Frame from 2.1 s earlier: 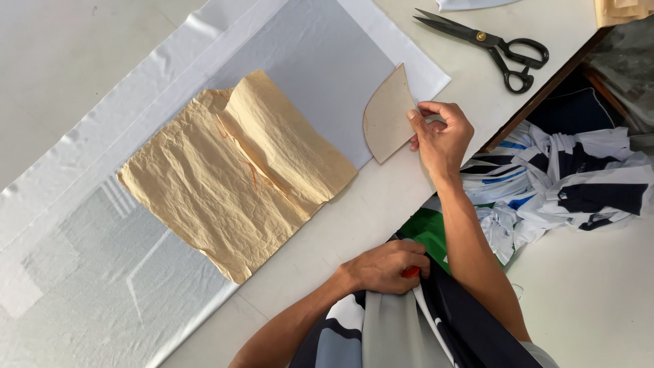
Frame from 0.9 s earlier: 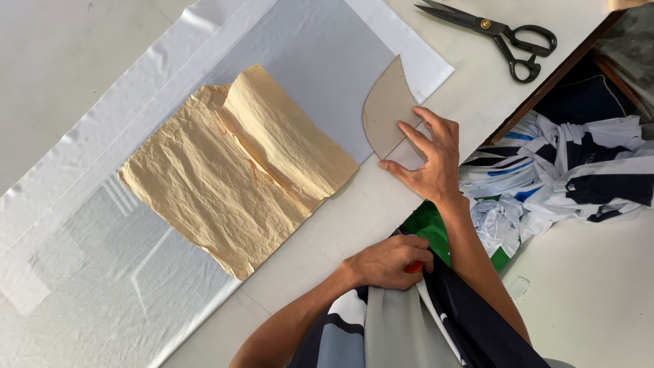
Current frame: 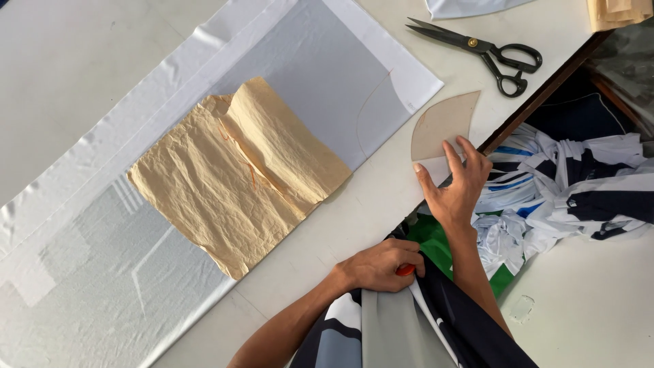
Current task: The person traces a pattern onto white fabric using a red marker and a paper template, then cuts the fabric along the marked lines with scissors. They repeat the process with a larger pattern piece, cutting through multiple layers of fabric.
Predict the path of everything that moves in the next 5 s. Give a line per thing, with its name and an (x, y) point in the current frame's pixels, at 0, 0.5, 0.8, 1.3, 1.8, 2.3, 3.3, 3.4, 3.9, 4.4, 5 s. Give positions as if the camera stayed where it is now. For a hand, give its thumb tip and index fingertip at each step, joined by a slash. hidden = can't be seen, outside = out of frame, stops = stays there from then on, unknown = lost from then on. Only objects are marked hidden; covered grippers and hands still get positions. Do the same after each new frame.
red tailor's chalk: (406, 270) (408, 269) (401, 237) (403, 205) (520, 123) (556, 37) (542, 27) stops
black tailor's scissors: (476, 45) (476, 45) (476, 45) (476, 45) (476, 45) (476, 45) (476, 39) (477, 41) (491, 109) (421, 210) (409, 202)
left hand: (408, 272)/(418, 277) (414, 267)/(425, 273) (411, 231)/(414, 219) (401, 215)/(393, 189) (401, 212)/(396, 214) (400, 195)/(396, 199) (393, 194)/(390, 201) (393, 195)/(391, 200) (401, 213)/(397, 215) (398, 216)/(395, 219) (395, 217)/(391, 222)
right hand: (416, 164)/(443, 143) (420, 163)/(458, 139) (423, 197)/(425, 192) (400, 209)/(400, 209) (526, 128)/(529, 115) (563, 41)/(570, 28) (514, 78)/(503, 43) (518, 78)/(502, 39) (506, 155)/(506, 112) (448, 251)/(435, 215) (427, 245)/(419, 213)

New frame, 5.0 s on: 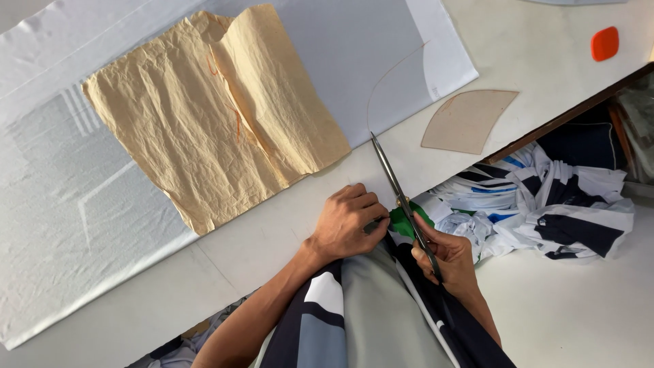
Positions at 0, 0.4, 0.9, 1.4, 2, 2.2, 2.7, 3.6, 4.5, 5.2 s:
black tailor's scissors: (405, 203) (400, 200) (398, 200) (402, 202) (404, 198) (403, 195) (401, 197) (391, 199) (384, 191) (376, 184)
left hand: (387, 217)/(381, 220) (385, 216)/(379, 217) (385, 216)/(379, 218) (388, 218)/(383, 219) (389, 217)/(383, 217) (389, 217)/(384, 217) (388, 219)/(385, 218) (297, 237)/(290, 236) (40, 196)/(37, 221) (59, 194)/(44, 220)
right hand: (411, 251)/(412, 217) (406, 252)/(410, 216) (405, 252)/(409, 216) (407, 255)/(413, 216) (414, 251)/(414, 215) (412, 246)/(412, 210) (406, 250)/(411, 212) (392, 248)/(399, 214) (378, 240)/(389, 204) (367, 234)/(381, 201)

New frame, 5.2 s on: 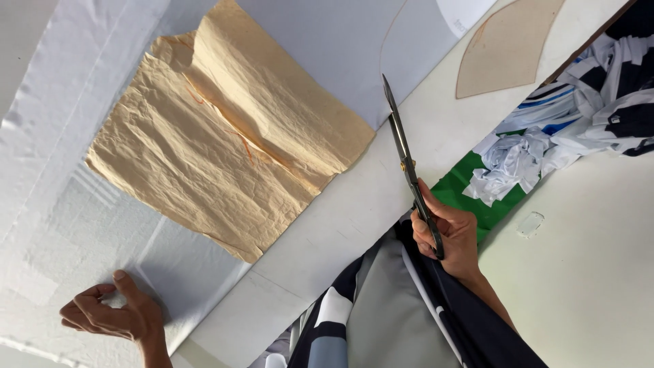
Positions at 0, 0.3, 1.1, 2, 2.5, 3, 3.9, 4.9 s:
black tailor's scissors: (409, 167) (405, 164) (400, 160) (387, 152) (403, 179) (593, 103) outside outside
right hand: (414, 222)/(419, 181) (406, 222)/(415, 179) (401, 217)/(408, 174) (382, 213)/(395, 171) (410, 237)/(415, 192) (637, 160)/(616, 113) outside outside

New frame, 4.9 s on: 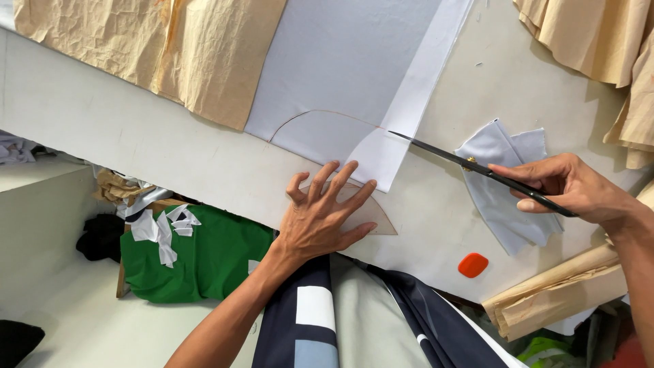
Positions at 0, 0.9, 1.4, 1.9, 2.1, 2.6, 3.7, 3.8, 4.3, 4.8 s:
black tailor's scissors: (472, 166) (459, 156) (453, 152) (442, 148) (442, 148) (433, 140) (417, 122) (415, 121) (416, 113) (416, 108)
right hand: (520, 210)/(493, 171) (508, 200)/(481, 160) (501, 197)/(473, 156) (489, 190)/(462, 151) (489, 189)/(462, 150) (484, 179)/(453, 144) (474, 155)/(437, 122) (474, 154)/(435, 120) (481, 144)/(439, 109) (482, 133)/(440, 101)

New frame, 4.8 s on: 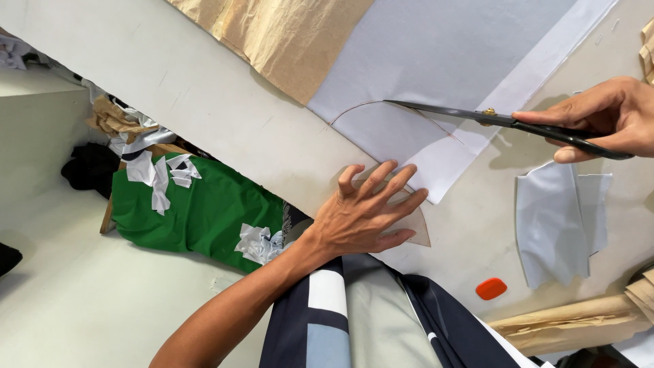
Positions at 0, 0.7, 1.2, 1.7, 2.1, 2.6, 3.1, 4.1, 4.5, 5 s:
black tailor's scissors: (490, 118) (494, 117) (518, 147) (548, 184) (533, 185) (526, 183) (537, 184) (566, 187) stops
large crumpled brown paper pattern: (268, 24) (268, 24) (268, 24) (268, 24) (268, 24) (268, 24) outside outside outside outside
curved white fabric offcut: (399, 146) (399, 146) (399, 146) (422, 143) (194, 222) hidden hidden hidden hidden hidden
left hand: (413, 225)/(420, 193) (419, 242)/(433, 199) (413, 211)/(408, 166) (365, 126)/(368, 124) (209, 235)/(208, 221) outside outside (481, 98)/(510, 64) (465, 108)/(504, 61) (469, 111)/(508, 57)

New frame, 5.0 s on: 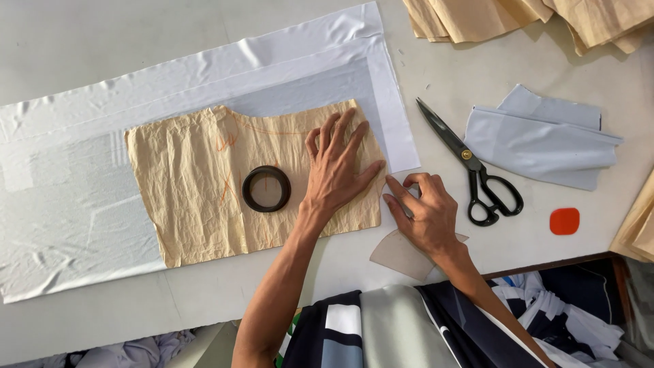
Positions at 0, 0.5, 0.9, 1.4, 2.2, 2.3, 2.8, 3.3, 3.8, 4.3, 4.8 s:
left hand: (382, 165)/(366, 129) (385, 162)/(366, 126) (381, 155)/(363, 125) (371, 148)/(359, 121) (379, 170)/(364, 131) (380, 171)/(364, 130) (385, 171)/(364, 128) (382, 177)/(360, 130) (366, 158)/(350, 120) (374, 175)/(348, 124) (376, 171)/(348, 123)
right hand: (387, 196)/(386, 180) (386, 177)/(396, 178) (382, 177)/(395, 178) (378, 177)/(387, 179) (383, 169)/(392, 163) (385, 168)/(392, 163) (389, 188)/(386, 178) (387, 197)/(385, 175) (393, 185)/(396, 164) (393, 178)/(394, 164) (433, 180)/(436, 168)

